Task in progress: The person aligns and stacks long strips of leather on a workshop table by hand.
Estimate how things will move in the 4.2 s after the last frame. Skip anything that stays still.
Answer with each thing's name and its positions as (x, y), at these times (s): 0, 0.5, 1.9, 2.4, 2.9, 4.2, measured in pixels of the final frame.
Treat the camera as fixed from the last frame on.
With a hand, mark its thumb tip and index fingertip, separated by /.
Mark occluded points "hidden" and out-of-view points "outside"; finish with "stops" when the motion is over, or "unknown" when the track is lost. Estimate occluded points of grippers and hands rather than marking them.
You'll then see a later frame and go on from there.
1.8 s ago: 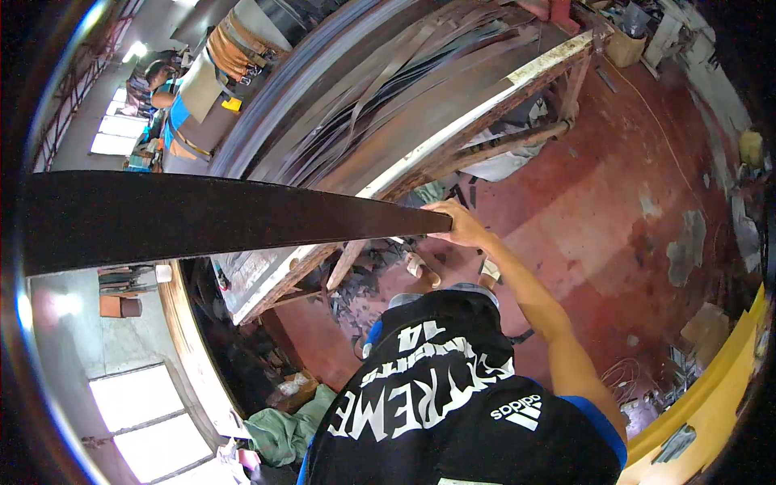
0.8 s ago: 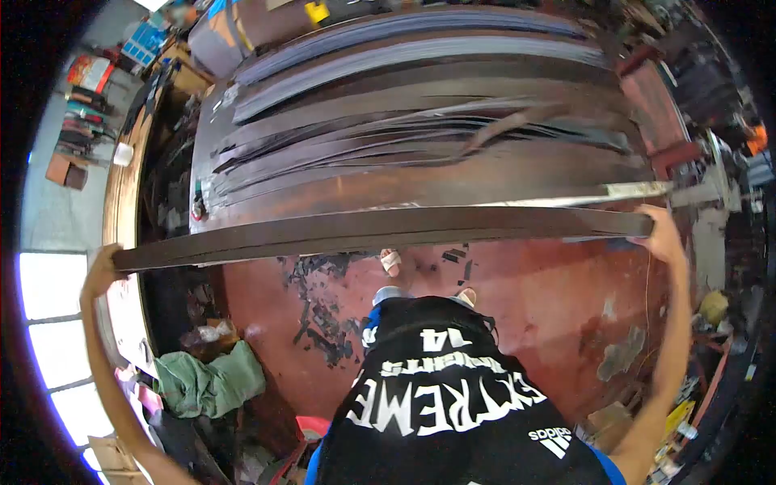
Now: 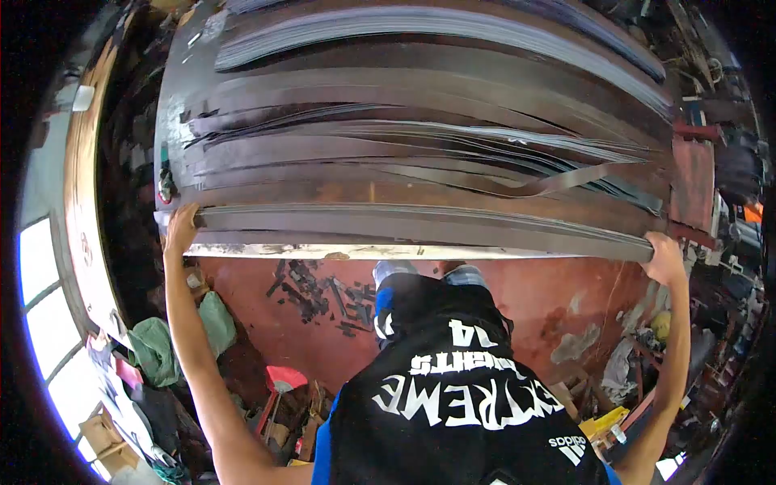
bundle of long brown leather strips: (424, 223) (452, 214) (508, 216) (493, 223) (481, 225) (469, 217)
right hand: (643, 259)/(647, 244) (637, 235)/(633, 217) (659, 244)/(660, 223) (604, 244)/(611, 213) (595, 244)/(602, 223) (580, 235)/(584, 201)

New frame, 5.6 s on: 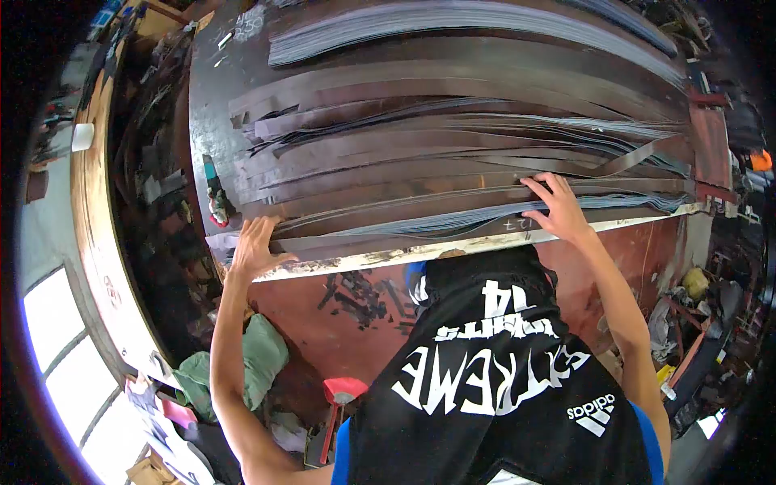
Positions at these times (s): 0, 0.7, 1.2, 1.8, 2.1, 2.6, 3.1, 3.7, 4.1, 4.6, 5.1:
bundle of long brown leather strips: (455, 211) (457, 214) (456, 210) (436, 212) (434, 210) (435, 212) (481, 209) (550, 201) (548, 201) (508, 205) (520, 202)
left hand: (294, 260)/(278, 220) (331, 258)/(323, 254) (290, 260)/(278, 247) (279, 262)/(267, 248) (260, 259)/(245, 241) (304, 255)/(293, 239) (332, 248)/(322, 223) (389, 217)/(388, 194) (391, 221)/(389, 200) (397, 223)/(396, 196) (386, 228)/(396, 195)
right hand: (527, 215)/(524, 178) (525, 214)/(523, 177) (525, 214)/(523, 177) (526, 213)/(525, 174) (527, 213)/(525, 175) (527, 214)/(525, 176) (524, 215)/(522, 179) (523, 215)/(524, 176) (525, 216)/(525, 180) (524, 214)/(517, 189) (548, 211)/(539, 193)

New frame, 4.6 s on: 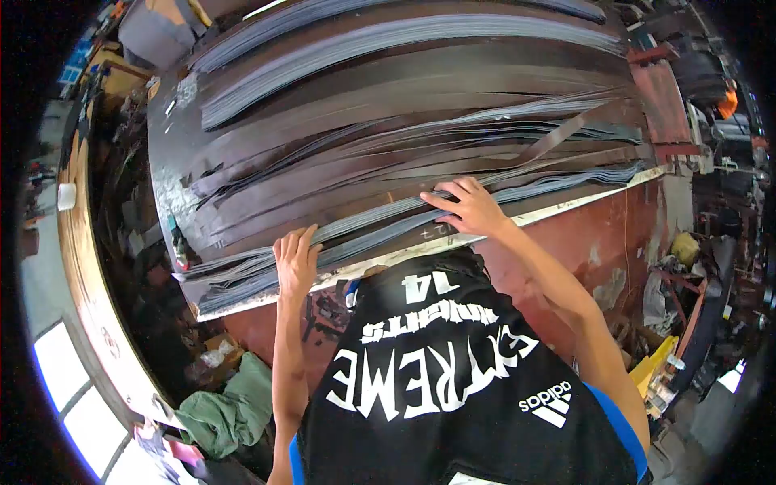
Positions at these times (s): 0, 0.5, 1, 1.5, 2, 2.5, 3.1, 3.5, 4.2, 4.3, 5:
bundle of long brown leather strips: (418, 215) (434, 209) (477, 195) (504, 196) (500, 186) (509, 183) (496, 189) (490, 192) (430, 209) (420, 210) (338, 230)
left hand: (320, 250)/(312, 226) (317, 255)/(314, 225) (303, 261)/(302, 230) (295, 264)/(290, 234) (299, 262)/(292, 232) (300, 261)/(294, 231) (304, 258)/(296, 231) (309, 253)/(300, 228) (319, 250)/(310, 222) (323, 250)/(313, 222) (243, 285)/(218, 264)
right hand: (440, 220)/(421, 197) (468, 211)/(450, 196) (510, 195)/(495, 179) (555, 195)/(548, 178) (588, 176)/(581, 160) (606, 179)/(599, 159) (627, 169)/(626, 146) (584, 182)/(580, 165) (546, 178)/(547, 167) (519, 190)/(517, 173) (412, 216)/(402, 190)

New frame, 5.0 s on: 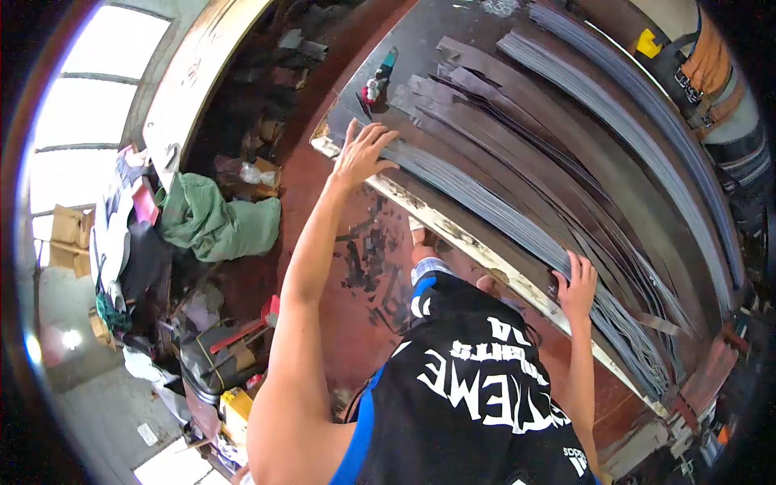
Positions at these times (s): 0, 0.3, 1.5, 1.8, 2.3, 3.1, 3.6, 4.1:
bundle of long brown leather strips: (515, 224) (483, 204) (490, 197) (491, 202) (482, 203) (491, 205) (556, 264) (574, 275)
left hand: (393, 167)/(398, 131) (385, 161)/(386, 123) (386, 167)/(398, 151) (388, 169)/(406, 152) (390, 174)/(396, 160) (400, 159)/(403, 142) (400, 165)/(404, 155) (418, 160)/(413, 155)
right hand: (556, 271)/(571, 251) (526, 253)/(547, 226) (437, 164)/(447, 146) (441, 165)/(446, 149) (440, 165)/(446, 150) (433, 170)/(434, 164) (429, 177)/(433, 173) (447, 196)/(469, 186)

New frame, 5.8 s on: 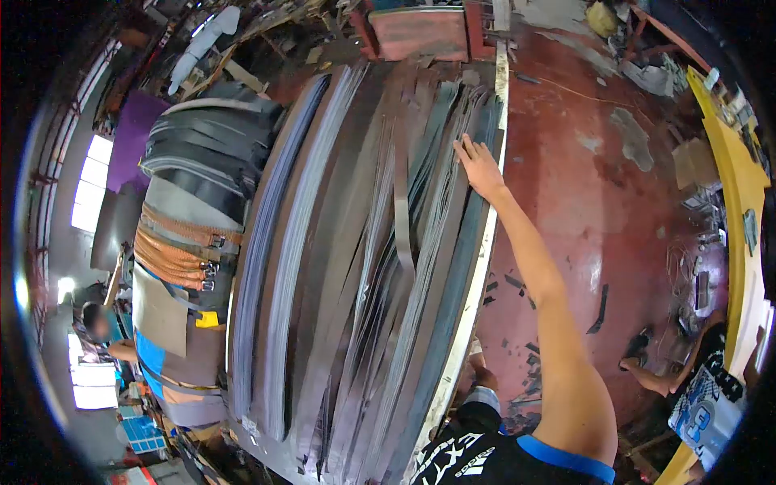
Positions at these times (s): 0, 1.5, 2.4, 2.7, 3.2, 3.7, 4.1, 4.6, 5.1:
bundle of long brown leather strips: (436, 255) outside stops
left hand: outside/(371, 484) outside outside outside outside outside outside outside outside
right hand: (468, 162)/(455, 141) outside outside outside outside outside outside outside outside

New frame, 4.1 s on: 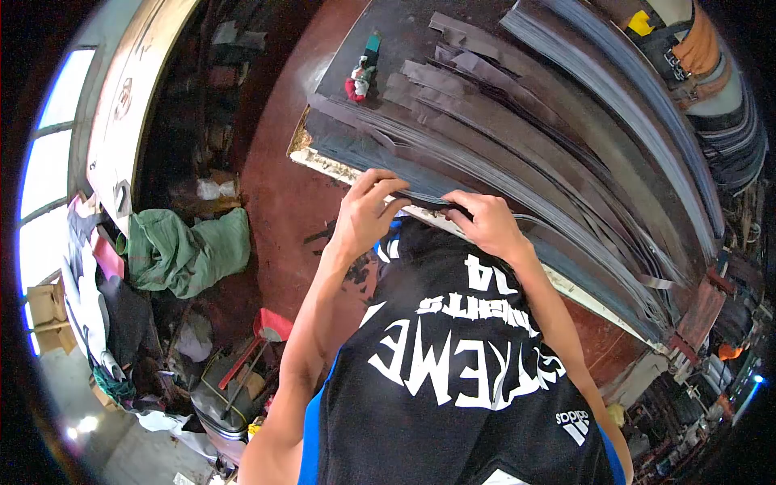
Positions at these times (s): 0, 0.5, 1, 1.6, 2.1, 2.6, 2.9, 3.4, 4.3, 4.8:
left hand: (405, 201)/(405, 185) (400, 200)/(403, 185) (410, 197)/(397, 165) (410, 195)/(399, 166) (408, 196)/(401, 168) (406, 190)/(402, 173) (401, 183)/(399, 174) (402, 184)/(400, 173) (407, 193)/(396, 165) (409, 195)/(399, 169)
right hand: (446, 215)/(443, 201) (453, 220)/(454, 204) (458, 222)/(460, 204) (445, 215)/(447, 198) (443, 217)/(446, 196) (440, 214)/(442, 182) (452, 209)/(451, 180) (454, 201)/(454, 190) (423, 208)/(430, 189) (422, 207)/(430, 188)

